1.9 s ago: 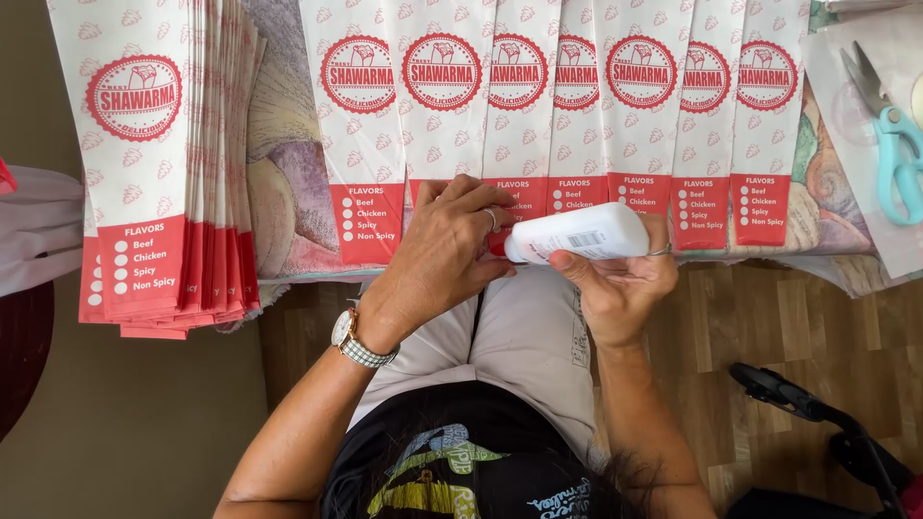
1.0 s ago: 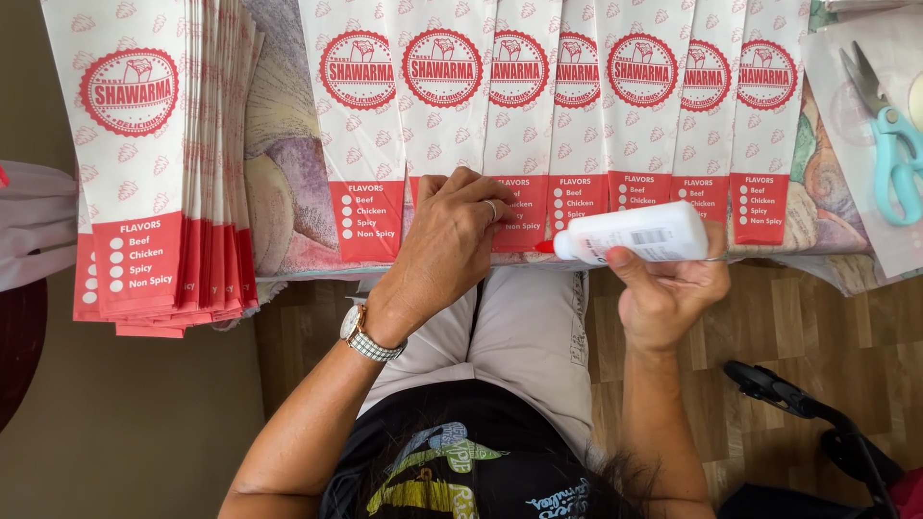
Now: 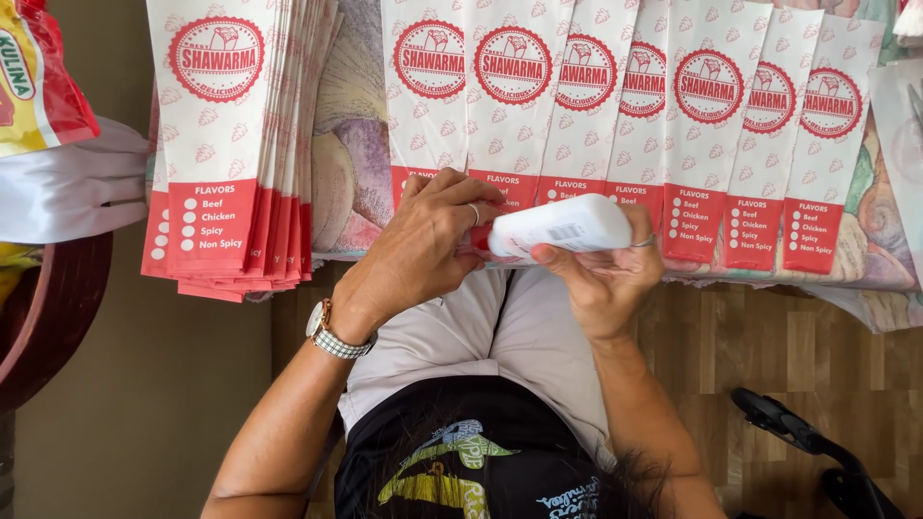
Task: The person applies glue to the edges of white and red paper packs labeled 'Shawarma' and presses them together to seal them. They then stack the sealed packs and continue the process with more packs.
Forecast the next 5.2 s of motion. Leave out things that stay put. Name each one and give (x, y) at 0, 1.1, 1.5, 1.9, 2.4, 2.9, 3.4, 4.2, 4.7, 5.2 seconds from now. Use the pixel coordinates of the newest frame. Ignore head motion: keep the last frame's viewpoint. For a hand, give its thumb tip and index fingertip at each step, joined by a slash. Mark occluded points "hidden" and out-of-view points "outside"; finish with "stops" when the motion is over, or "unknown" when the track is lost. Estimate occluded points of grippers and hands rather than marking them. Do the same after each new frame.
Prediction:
white glue bottle with red tip: (557, 228) (568, 230) (626, 236) (538, 219) (497, 215) (523, 222) (538, 228) (749, 242) (903, 203) outside
white and red shawarma pack: (428, 111) (428, 111) (428, 111) (428, 111) (430, 112) (436, 111) (437, 112) (394, 105) stops
white and red shawarma pack: (824, 144) (824, 144) (824, 144) (824, 144) (824, 144) (824, 144) (824, 144) (824, 144) (824, 144) (848, 144)
left hand: (482, 269)/(497, 230) (483, 228)/(498, 227) (475, 216)/(500, 222) (418, 247)/(419, 222) (401, 265)/(421, 218) (413, 240)/(420, 216) (396, 232)/(419, 219) (366, 228)/(400, 226) (736, 219)/(758, 209) (816, 262)/(832, 257)
right hand: (548, 244)/(595, 220) (554, 244)/(606, 221) (615, 247)/(676, 222) (519, 236)/(574, 205) (483, 237)/(525, 200) (502, 240)/(550, 208) (523, 242)/(572, 214) (798, 240)/(779, 222) (907, 192)/outside (828, 268)/(852, 251)

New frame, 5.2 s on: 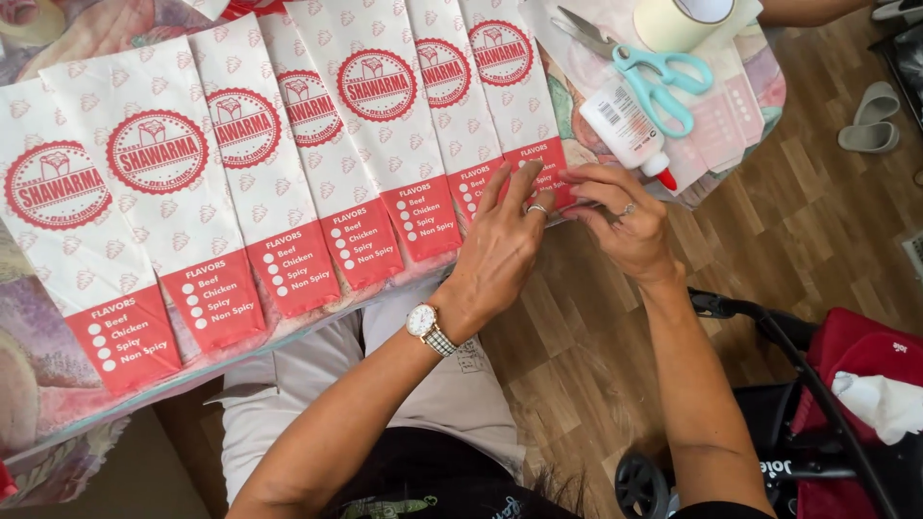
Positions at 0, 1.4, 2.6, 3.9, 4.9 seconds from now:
left hand: (543, 210)/(552, 200) (529, 212)/(524, 185) (481, 246)/(487, 229) (480, 236)/(476, 221) (455, 260)/(460, 251)
right hand: (561, 208)/(566, 186) (539, 193)/(576, 184) (504, 238)/(506, 212) (478, 217)/(509, 197) (512, 208)/(506, 196)

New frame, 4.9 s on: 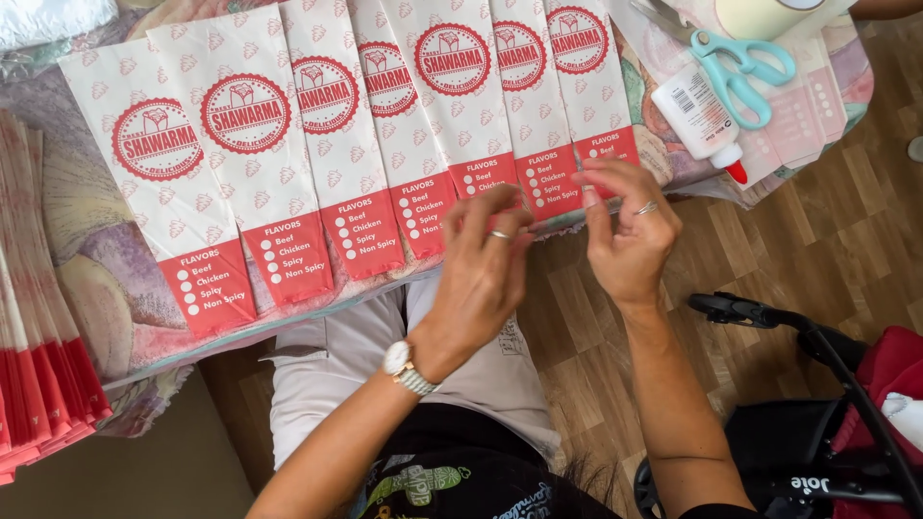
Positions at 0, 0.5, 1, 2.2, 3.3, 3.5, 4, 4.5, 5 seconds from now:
left hand: (523, 232)/(531, 223) (486, 241)/(482, 239) (482, 230)/(473, 240) (480, 232)/(479, 215) (418, 253)/(411, 259) (418, 251)/(409, 260) (420, 258)/(405, 254) (440, 247)/(413, 237) (416, 253)/(414, 246)
right hand: (586, 185)/(584, 171) (518, 229)/(513, 225) (512, 215)/(520, 220) (512, 204)/(512, 200) (452, 245)/(451, 244) (441, 239)/(450, 240) (423, 236)/(434, 219) (448, 233)/(445, 218) (423, 235)/(432, 208)

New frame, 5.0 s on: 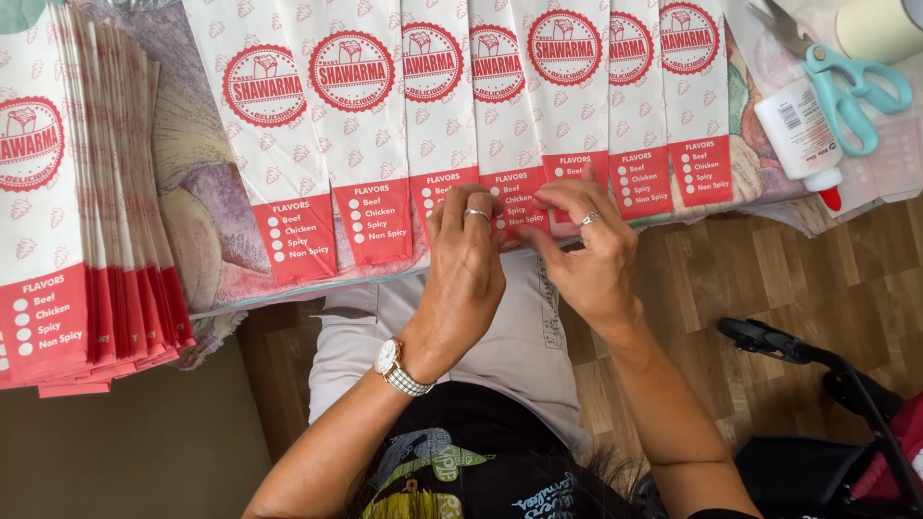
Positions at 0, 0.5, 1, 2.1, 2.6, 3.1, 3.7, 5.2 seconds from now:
left hand: (500, 234)/(501, 227) (478, 249)/(507, 225) (434, 259)/(438, 242) (433, 249)/(417, 239) (429, 241)/(422, 227) (451, 237)/(430, 223) (427, 241)/(427, 226) (347, 272)/(345, 274)
right hand: (517, 217)/(534, 191) (544, 217)/(529, 200) (469, 250)/(463, 234) (454, 237)/(472, 236) (461, 232)/(466, 227) (457, 232)/(462, 224) (457, 235)/(466, 226) (392, 263)/(393, 261)

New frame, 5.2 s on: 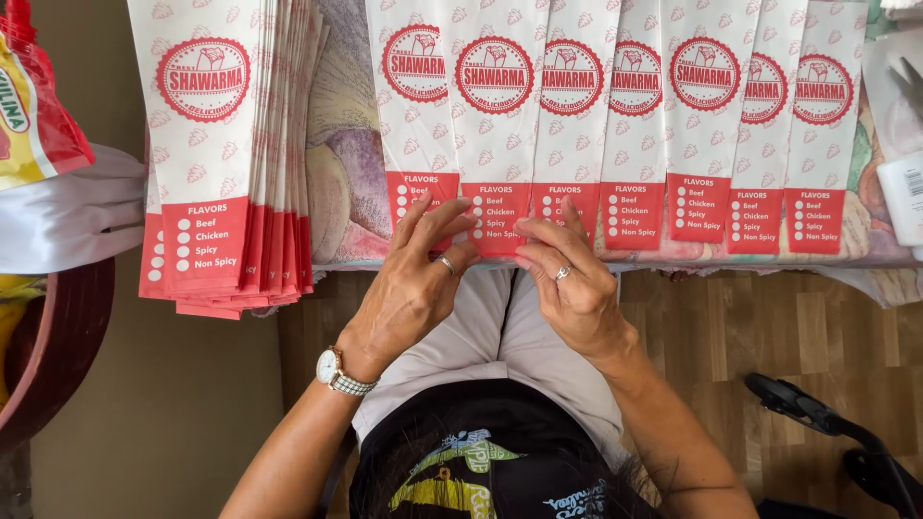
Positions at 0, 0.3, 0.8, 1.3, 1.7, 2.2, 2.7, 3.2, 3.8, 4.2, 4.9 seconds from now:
left hand: (475, 253)/(472, 255) (476, 242)/(468, 251) (487, 235)/(468, 230) (471, 234)/(465, 230) (481, 238)/(469, 226) (404, 263)/(414, 224) (390, 258)/(396, 257) (385, 247)/(390, 251) (390, 248)/(394, 252) (397, 242)/(386, 251) (390, 233)/(374, 224)
right hand: (519, 252)/(518, 251) (514, 243)/(524, 247) (508, 239)/(523, 237) (516, 235)/(522, 236) (515, 238)/(515, 234) (448, 253)/(445, 240) (438, 256)/(439, 252) (436, 245)/(442, 246) (436, 243)/(443, 246) (434, 238)/(449, 248) (419, 240)/(444, 234)

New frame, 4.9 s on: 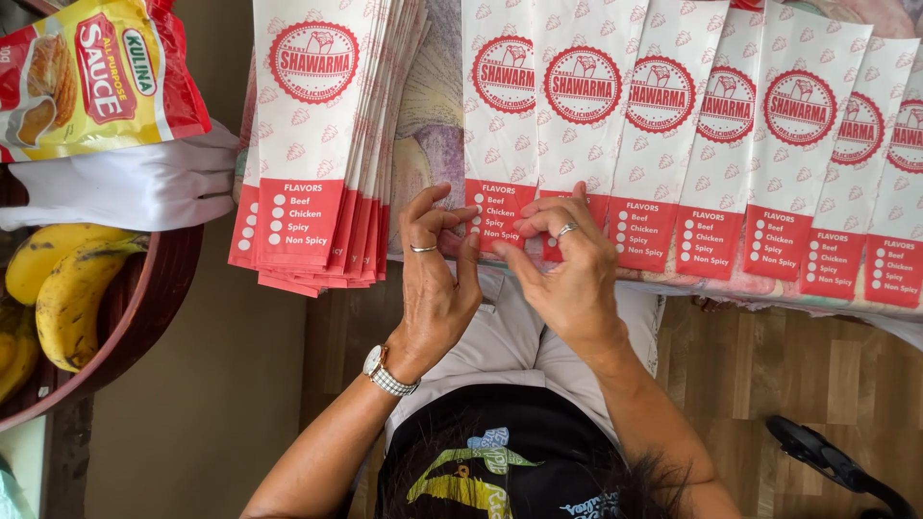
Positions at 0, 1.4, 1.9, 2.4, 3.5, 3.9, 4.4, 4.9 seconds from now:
white and red shawarma pack: (500, 123) (501, 120) (507, 138) (576, 117) (620, 155) (633, 160) (630, 153) (663, 123)
white and red shawarma pack: (578, 131) (578, 131) (578, 131) (620, 129) (670, 160) (689, 168) (685, 156) (692, 134)
white and red shawarma pack: (653, 140) (653, 140) (653, 140) (669, 141) (667, 168) (686, 175) (685, 165) (697, 129)
white and red shawarma pack: (720, 147) (720, 147) (720, 147) (720, 147) (718, 176) (737, 183) (742, 166) (736, 124)
white and red shawarma pack: (790, 148) (790, 148) (790, 148) (779, 145) outside hidden hidden hidden
white and red shawarma pack: (848, 172) (848, 172) (848, 172) (823, 169) (902, 139) hidden hidden hidden
white and red shawarma pack: (901, 180) (901, 180) (901, 180) (841, 169) (830, 129) hidden hidden hidden
left hand: (471, 230)/(461, 219) (507, 237)/(479, 216) (508, 195)/(491, 157) (689, 169)/(618, 79) (724, 176)/(655, 111) (754, 174)/(660, 129) (754, 192)/(657, 140) (723, 173)/(630, 128)
right hand: (496, 240)/(523, 237) (516, 249)/(529, 242) (612, 254)/(662, 205) (735, 262)/(800, 214) outside (704, 210)/(768, 163) (712, 190)/(820, 114) (777, 189)/(889, 55)

